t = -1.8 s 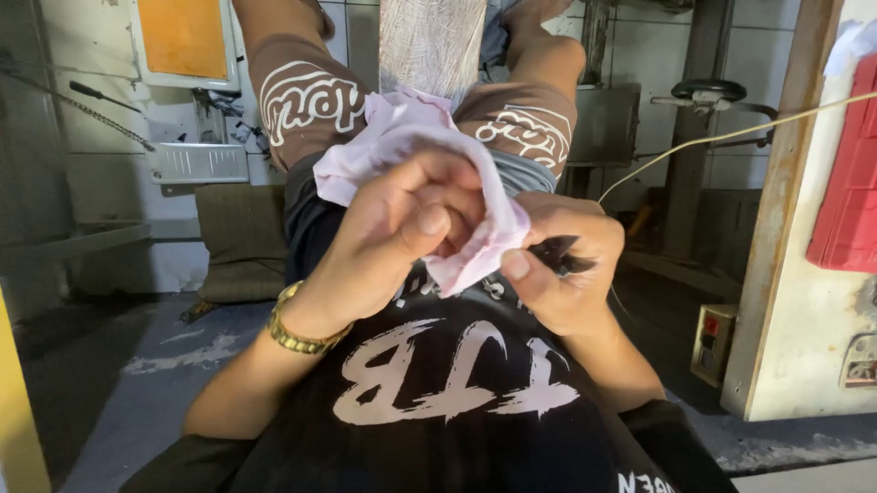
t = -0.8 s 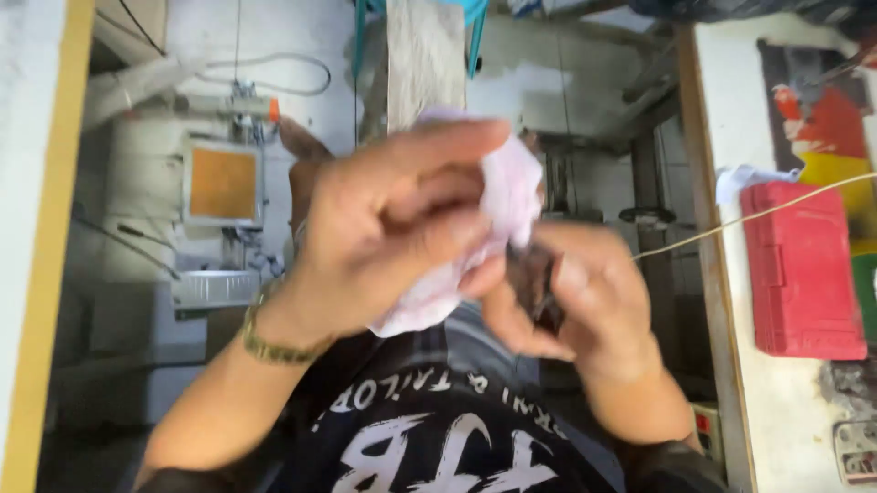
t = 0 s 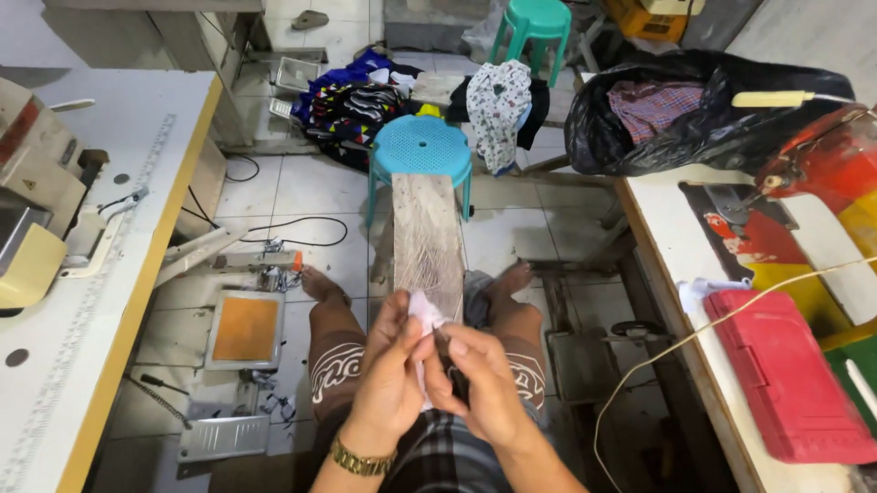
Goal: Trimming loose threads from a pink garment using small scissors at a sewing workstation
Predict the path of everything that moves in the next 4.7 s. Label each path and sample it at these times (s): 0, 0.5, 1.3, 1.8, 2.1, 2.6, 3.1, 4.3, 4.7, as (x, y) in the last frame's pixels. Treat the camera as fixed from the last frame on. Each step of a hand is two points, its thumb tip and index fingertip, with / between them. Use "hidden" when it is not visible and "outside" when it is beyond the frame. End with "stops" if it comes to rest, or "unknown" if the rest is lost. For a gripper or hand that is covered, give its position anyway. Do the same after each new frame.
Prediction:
pink garment: (425, 322) (421, 361) (409, 362) stops
small black thread scissors: (454, 373) (420, 414) (447, 432) (441, 435) (446, 433) (453, 440) (451, 439) stops
left hand: (417, 324)/(410, 302) (410, 377)/(435, 376) (413, 390)/(419, 382) (411, 396)/(416, 389) (411, 396)/(414, 393) (422, 408)/(420, 389) (427, 413)/(421, 385) (419, 405)/(408, 393) (418, 402)/(405, 392)
right hand: (448, 340)/(430, 372) (419, 410)/(394, 429) (448, 407)/(416, 433) (440, 412)/(413, 436) (447, 410)/(416, 429) (457, 421)/(424, 431) (455, 426)/(422, 439) (443, 412)/(433, 439) (444, 413)/(431, 439)

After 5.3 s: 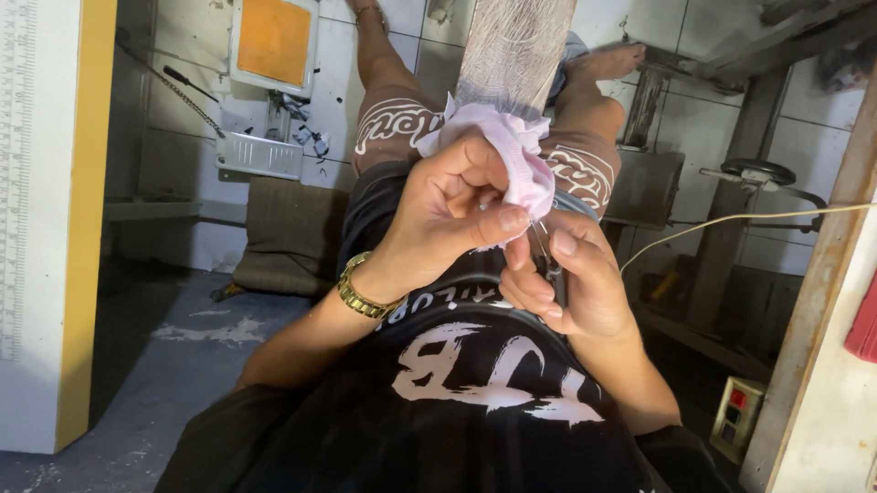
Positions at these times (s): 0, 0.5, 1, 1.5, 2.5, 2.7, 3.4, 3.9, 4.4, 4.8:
pink garment: (504, 151) (503, 153) (519, 149) (520, 151) (515, 170) (521, 172) stops
left hand: (522, 217)/(506, 198) (513, 210)/(507, 201) (512, 214)/(498, 175) (516, 219)/(501, 166) (518, 243)/(523, 166) (523, 254)/(528, 154) (523, 233)/(516, 106) (530, 236)/(509, 89) (534, 245)/(515, 98) (525, 240)/(506, 76)
right hand: (557, 238)/(521, 264) (556, 241)/(503, 254) (556, 232)/(505, 255) (550, 229)/(510, 259) (544, 244)/(523, 280) (546, 252)/(528, 284) (549, 246)/(509, 273) (560, 247)/(520, 270) (556, 251)/(532, 278) (556, 253)/(536, 285)

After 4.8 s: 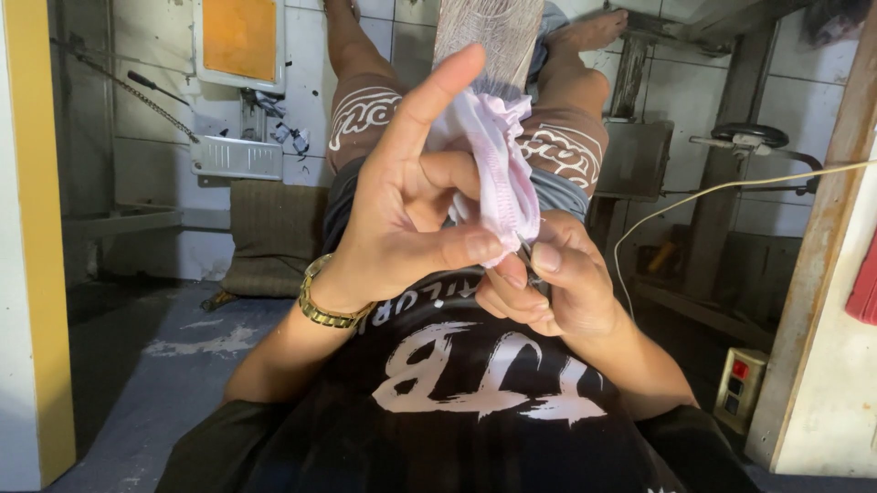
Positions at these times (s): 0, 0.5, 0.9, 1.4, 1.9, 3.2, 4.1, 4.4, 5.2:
pink garment: (493, 159) (479, 148) (479, 152) (486, 159) (484, 157) (477, 154) (483, 164) (483, 164) (479, 158)
small black thread scissors: (532, 274) (531, 275) (528, 274) (526, 275) (524, 271) (519, 261) (523, 280) stops
left hand: (501, 241)/(468, 58) (504, 247)/(458, 227) (497, 255)/(507, 212) (497, 248)/(469, 103) (493, 243)/(452, 87) (493, 220)/(444, 81) (505, 253)/(472, 98) (501, 234)/(434, 66) (497, 248)/(437, 63)
right hand: (538, 251)/(520, 284) (537, 262)/(517, 291) (532, 256)/(515, 291) (537, 260)/(504, 292) (534, 253)/(502, 289) (527, 235)/(494, 273) (531, 259)/(514, 293) (533, 265)/(517, 295) (534, 251)/(497, 294)

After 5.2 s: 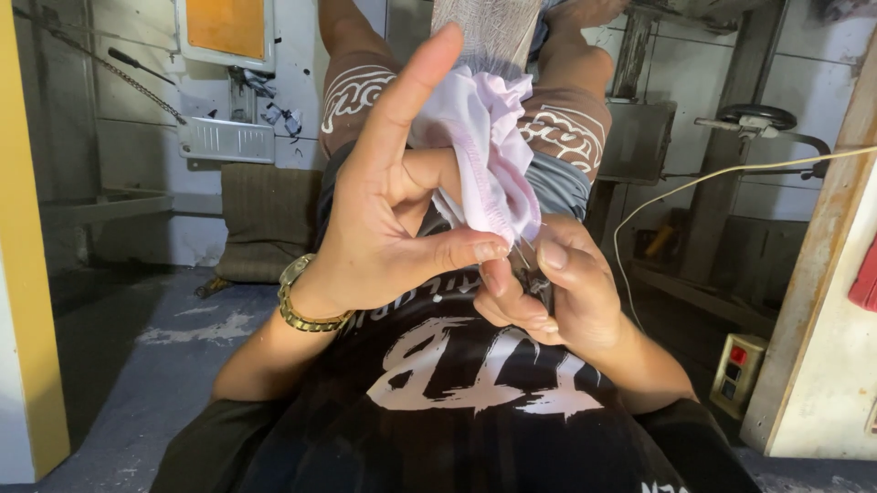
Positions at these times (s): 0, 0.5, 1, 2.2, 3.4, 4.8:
pink garment: (484, 145) (481, 143) (491, 146) (487, 146) (490, 147) (519, 151)
small black thread scissors: (532, 277) (525, 271) (532, 268) (533, 270) (533, 276) (568, 286)
left hand: (502, 244)/(437, 38) (504, 238)/(444, 32) (500, 231)/(464, 50) (510, 237)/(471, 57) (510, 232)/(453, 45) (540, 282)/(572, 201)
right hand: (542, 247)/(501, 290) (534, 243)/(486, 282) (543, 236)/(491, 275) (542, 242)/(495, 284) (542, 254)/(518, 294) (589, 285)/(538, 312)

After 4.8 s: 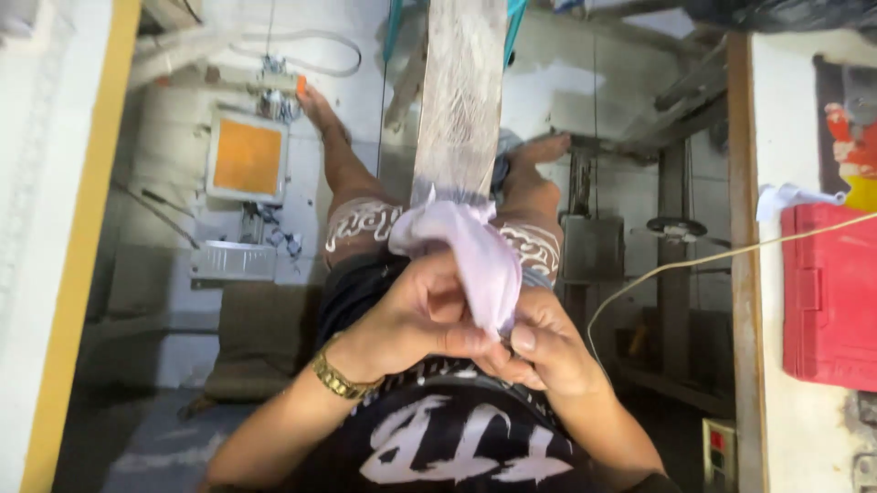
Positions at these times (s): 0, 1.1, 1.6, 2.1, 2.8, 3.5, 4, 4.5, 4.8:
pink garment: (469, 252) (429, 241) (441, 243) (442, 236) (447, 245) stops
small black thread scissors: (508, 340) (497, 326) (513, 337) (506, 328) (523, 346) (507, 333) (512, 329) (510, 331) (516, 324)
left hand: (492, 341)/(508, 283) (467, 283)/(461, 260) (473, 301)/(463, 278) (481, 287)/(472, 264) (489, 303)/(488, 278) (496, 294)/(503, 282) (483, 300)/(481, 302) (488, 299)/(487, 303) (496, 293)/(491, 304)

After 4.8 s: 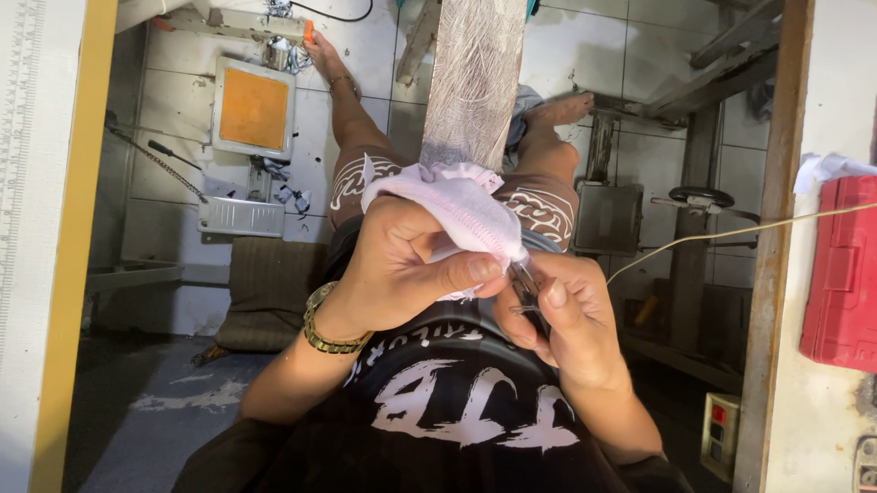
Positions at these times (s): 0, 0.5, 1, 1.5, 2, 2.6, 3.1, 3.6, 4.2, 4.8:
left hand: (508, 266)/(502, 277) (507, 269)/(499, 269) (507, 267)/(491, 293) (498, 266)/(481, 298) (507, 271)/(493, 304) (503, 268)/(489, 299) (505, 272)/(489, 307) (507, 276)/(489, 308) (499, 259)/(500, 261) (496, 271)/(486, 284)
right hand: (553, 280)/(491, 292) (553, 276)/(492, 300) (526, 282)/(477, 294) (533, 282)/(480, 302) (535, 282)/(483, 304) (531, 286)/(488, 315) (529, 277)/(487, 314) (537, 276)/(491, 314) (531, 264)/(490, 305) (522, 278)/(488, 315)

